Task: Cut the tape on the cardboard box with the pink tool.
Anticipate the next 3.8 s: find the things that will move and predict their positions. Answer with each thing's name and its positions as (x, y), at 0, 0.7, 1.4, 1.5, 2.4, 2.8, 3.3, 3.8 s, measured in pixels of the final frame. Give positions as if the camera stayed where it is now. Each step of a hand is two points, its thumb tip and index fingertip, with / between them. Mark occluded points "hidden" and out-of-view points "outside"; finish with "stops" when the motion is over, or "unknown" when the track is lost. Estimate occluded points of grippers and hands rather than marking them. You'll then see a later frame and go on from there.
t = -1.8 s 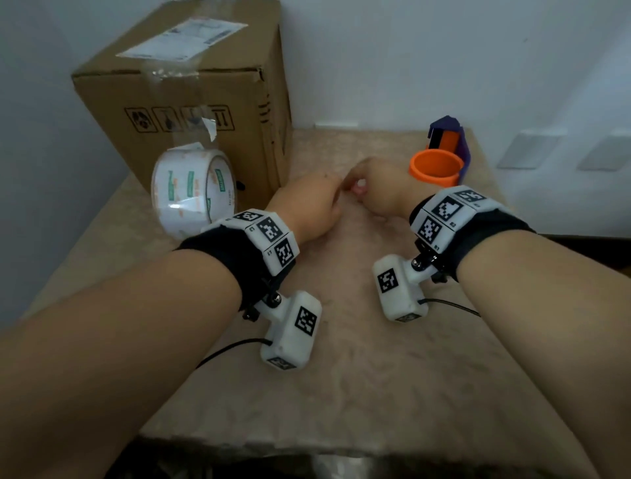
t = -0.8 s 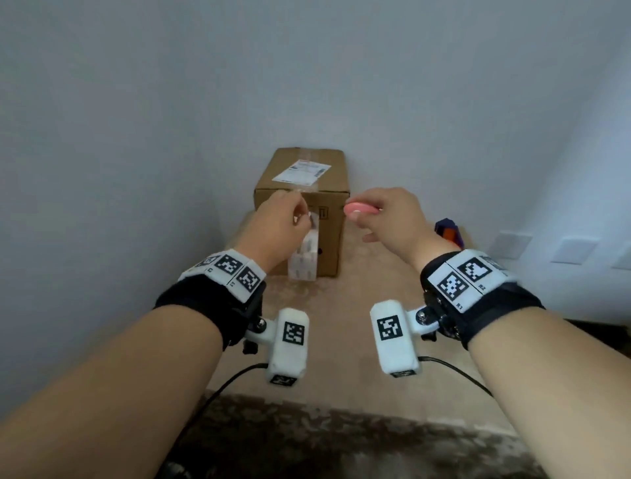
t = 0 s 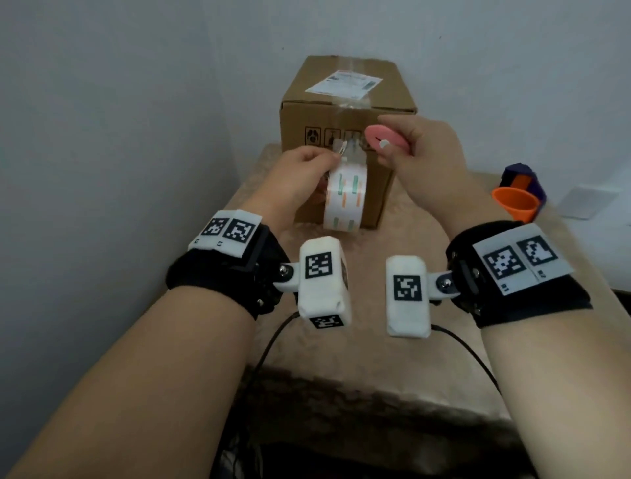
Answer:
small pink cutter: (385, 139) (369, 144) (359, 155) (357, 157) (367, 162) (359, 164) (396, 167) (533, 237)
roll of clear tape: (345, 196) (343, 199) (337, 213) (335, 212) (328, 210) (325, 213) (335, 221) (474, 240)
left hand: (340, 152)/(345, 155) (338, 158)/(346, 168) (331, 165)/(335, 173) (331, 166)/(336, 173) (325, 162)/(329, 170) (325, 165)/(328, 172) (353, 178)/(347, 178) (468, 235)/(480, 223)
right hand: (380, 144)/(373, 120) (364, 144)/(353, 134) (351, 159)/(340, 145) (348, 161)/(337, 147) (358, 164)/(348, 155) (351, 162)/(342, 159) (385, 171)/(376, 155) (507, 233)/(500, 225)

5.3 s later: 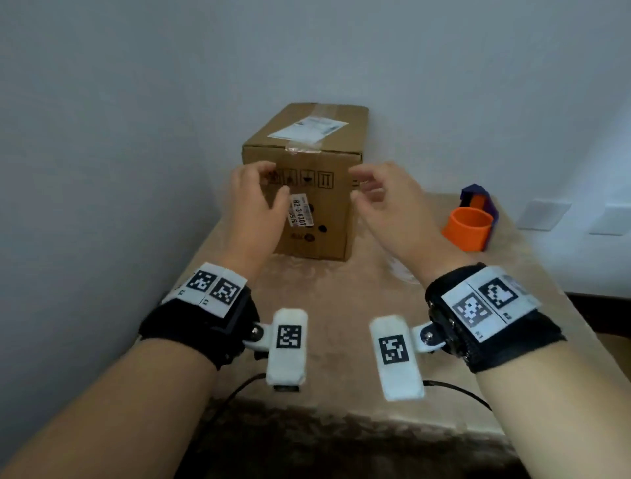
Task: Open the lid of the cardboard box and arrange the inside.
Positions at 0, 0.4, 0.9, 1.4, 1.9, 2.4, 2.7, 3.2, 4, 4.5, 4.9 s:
left hand: (286, 185)/(274, 162) (298, 162)/(259, 150) (295, 169)/(253, 163) (306, 177)/(288, 157) (308, 205)/(283, 160) (319, 157)/(289, 153) (325, 193)/(287, 164) (332, 184)/(289, 158) (307, 186)/(289, 159) (306, 171)/(290, 160) (282, 175)/(274, 148)
right hand: (357, 190)/(350, 166) (320, 173)/(345, 134) (325, 169)/(347, 149) (320, 172)/(341, 158) (314, 199)/(343, 160) (319, 220)/(345, 158) (329, 220)/(343, 162) (344, 205)/(346, 163) (314, 188)/(348, 162) (320, 213)/(341, 164) (314, 172)/(347, 152)

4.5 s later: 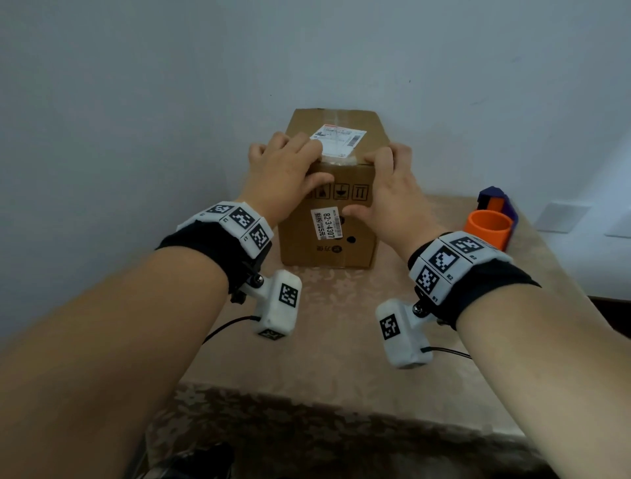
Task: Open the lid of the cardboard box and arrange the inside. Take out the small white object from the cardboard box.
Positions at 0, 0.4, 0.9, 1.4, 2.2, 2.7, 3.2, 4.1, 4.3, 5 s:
roll of clear tape: hidden hidden hidden hidden (453, 262) (435, 259) (391, 256) (398, 254) (401, 253) (391, 244)
brown cardboard box: (333, 186) (330, 181) (278, 170) stops
left hand: (332, 171)/(315, 160) (308, 175)/(299, 148) (244, 155)/(238, 137) (251, 151)/(233, 128) (450, 255)/(444, 239) (429, 266)/(423, 270) (397, 234)/(395, 227) (403, 253)/(406, 223) (405, 251)/(408, 221) (394, 244)/(392, 217)
right hand: (343, 213)/(366, 164) (341, 172)/(373, 152) (288, 182)/(312, 143) (319, 175)/(325, 127) (481, 259)/(475, 230) (437, 255)/(443, 240) (404, 232)/(402, 231) (411, 234)/(409, 235) (415, 236)/(413, 238) (409, 231)/(410, 230)

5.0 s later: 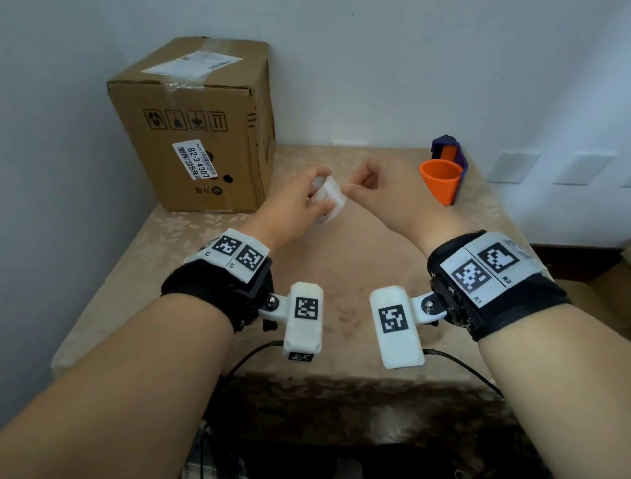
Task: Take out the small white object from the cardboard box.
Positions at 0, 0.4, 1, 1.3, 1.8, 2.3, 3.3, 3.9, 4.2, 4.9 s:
roll of clear tape: (326, 198) (326, 201) (329, 203) (331, 202) (326, 207) (324, 206) (344, 206) (339, 202) (338, 204) (336, 208)
left hand: (334, 199)/(332, 170) (326, 187)/(329, 177) (330, 184)/(335, 176) (333, 183)/(339, 172) (331, 181)/(336, 187) (331, 181)/(336, 183) (347, 199)/(349, 176) (343, 195)/(345, 173) (344, 193)/(347, 174) (343, 183)/(351, 187)
right hand: (346, 183)/(349, 183) (353, 185)/(354, 169) (348, 186)/(344, 171) (348, 184)/(345, 185) (354, 175)/(343, 176) (353, 179)/(340, 176) (366, 177)/(354, 170) (358, 178)/(350, 176) (361, 174)/(351, 178) (358, 180)/(347, 168)

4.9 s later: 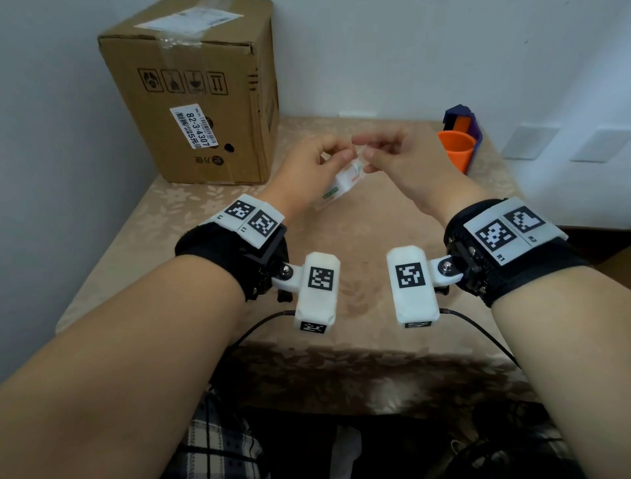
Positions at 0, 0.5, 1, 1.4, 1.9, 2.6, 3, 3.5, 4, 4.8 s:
roll of clear tape: (341, 180) (343, 182) (344, 179) (355, 169) (350, 171) (354, 169) (355, 169) (354, 170) (349, 153) (324, 127)
left hand: (349, 152)/(357, 156) (351, 149)/(355, 147) (355, 156)/(340, 108) (352, 151)/(353, 115) (351, 151)/(353, 119) (355, 171)/(353, 180) (353, 161)/(353, 171) (351, 160)/(348, 169) (358, 156)/(345, 173) (327, 144)/(326, 152)
right hand: (365, 150)/(354, 137) (361, 146)/(353, 137) (363, 145)/(354, 137) (378, 149)/(370, 140) (362, 155)/(356, 156) (375, 162)/(371, 161) (375, 148)/(367, 146) (370, 160)/(365, 160) (368, 161)/(370, 152) (392, 138)/(387, 153)

